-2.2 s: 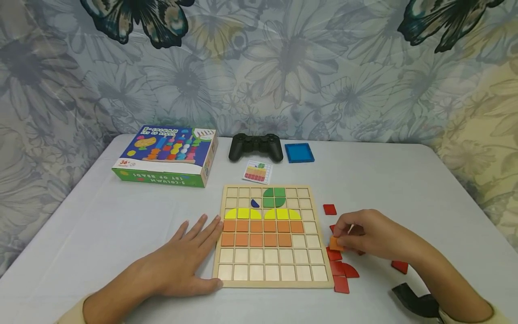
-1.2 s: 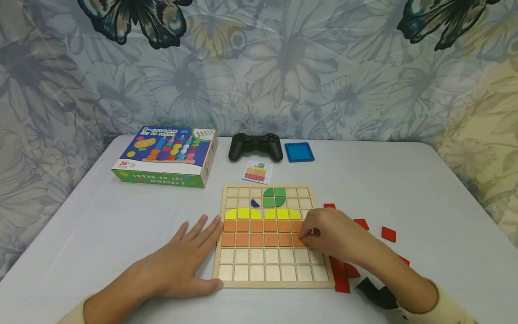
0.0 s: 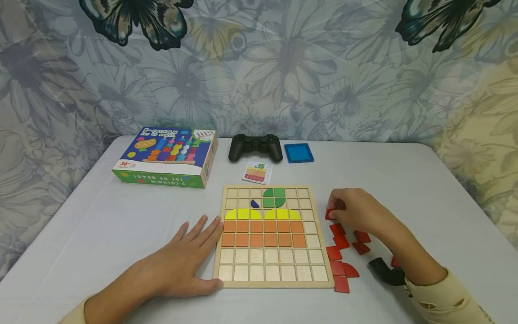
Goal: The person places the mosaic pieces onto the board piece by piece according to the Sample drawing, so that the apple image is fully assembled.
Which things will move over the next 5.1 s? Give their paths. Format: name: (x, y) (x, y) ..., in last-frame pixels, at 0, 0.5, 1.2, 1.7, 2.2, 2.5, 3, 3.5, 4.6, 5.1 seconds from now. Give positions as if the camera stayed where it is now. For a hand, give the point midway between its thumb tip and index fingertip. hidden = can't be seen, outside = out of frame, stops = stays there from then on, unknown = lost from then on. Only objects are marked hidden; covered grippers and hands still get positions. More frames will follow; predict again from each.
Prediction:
red square tile: (330, 214) (317, 216) (249, 246) (227, 256) stops
red square tile: (338, 230) (338, 230) (338, 230) (338, 230) (338, 230) (338, 230) (338, 230) (337, 230) (308, 234) (259, 242)
right hand: (337, 216) (326, 214) (256, 247) (237, 255) (240, 271) (275, 256) (342, 236) (344, 234) (316, 232) (267, 240)

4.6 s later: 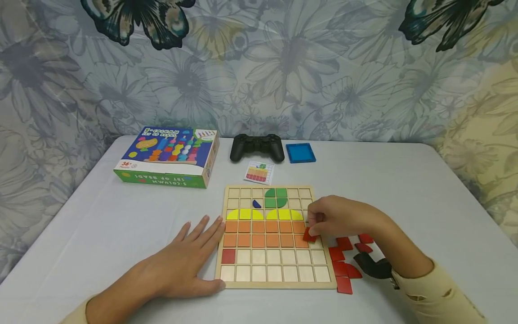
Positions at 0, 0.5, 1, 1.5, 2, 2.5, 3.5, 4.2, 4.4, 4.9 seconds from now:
red square tile: (310, 235) (262, 243) (244, 254) stops
red square tile: (344, 243) (344, 243) (344, 243) (344, 243) (344, 243) (343, 242) (339, 241) (277, 244) (265, 248) (257, 256)
right hand: (318, 233) (269, 241) (250, 251) (259, 252) (343, 248) (352, 248) (348, 244) (287, 244) (273, 249) (266, 257)

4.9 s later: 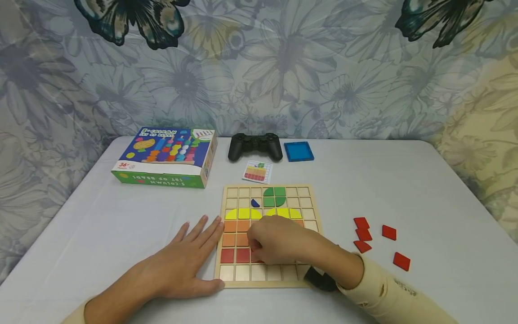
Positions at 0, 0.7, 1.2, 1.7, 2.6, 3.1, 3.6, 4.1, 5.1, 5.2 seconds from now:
red square tile: (335, 252) (335, 252) (334, 250) (334, 248) (277, 260) (274, 255) stops
right hand: (264, 256) (331, 248) (344, 255) (346, 248) (291, 262) (283, 266) (291, 295) (367, 229) (371, 224) (369, 223)

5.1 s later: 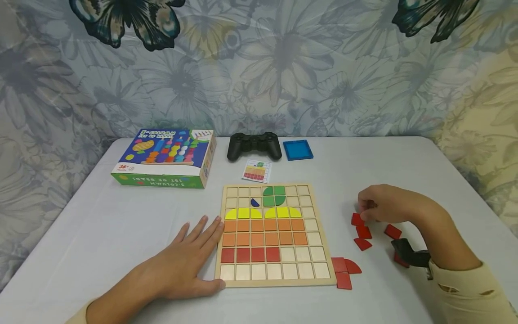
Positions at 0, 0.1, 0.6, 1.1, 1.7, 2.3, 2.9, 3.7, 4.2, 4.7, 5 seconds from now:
red square tile: (358, 220) (356, 220) (344, 222) (316, 235) (290, 254) stops
red square tile: (363, 232) (363, 232) (363, 232) (363, 232) (363, 232) (361, 232) (360, 231) (355, 227) (335, 223) (308, 243) (300, 250)
right hand: (371, 221) (369, 220) (357, 221) (328, 232) (300, 250) (332, 237) (371, 235) (360, 234) (336, 234) (309, 252) (300, 262)

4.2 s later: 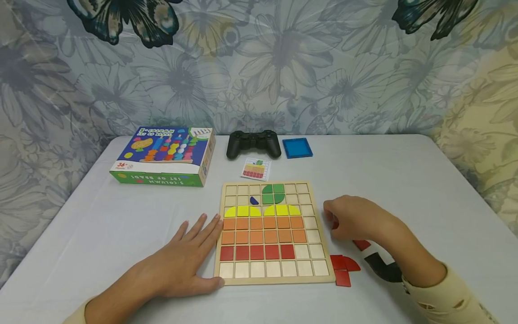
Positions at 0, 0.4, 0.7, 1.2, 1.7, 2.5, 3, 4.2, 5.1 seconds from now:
red square tile: (334, 221) (308, 241) (300, 248) stops
red quarter-circle tile: (362, 244) hidden hidden hidden (361, 240) (338, 241) (283, 251) (253, 256) (226, 269)
right hand: (336, 232) (309, 250) (299, 260) (311, 252) (366, 249) (340, 249) (288, 258) (262, 263) (234, 269)

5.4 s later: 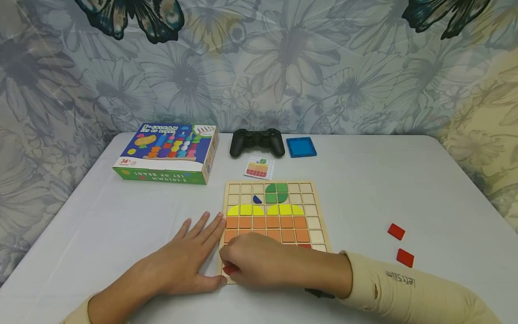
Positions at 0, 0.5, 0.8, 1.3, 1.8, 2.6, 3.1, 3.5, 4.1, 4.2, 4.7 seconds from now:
red square tile: (341, 260) (341, 260) (341, 260) (341, 260) (341, 262) (342, 264) (343, 265) (324, 259) (254, 266) (248, 264) (244, 270)
right hand: (240, 273) (240, 272) (245, 273) (241, 277) (294, 250) (348, 275) (350, 269) (329, 262) (261, 266) (256, 265) (254, 268)

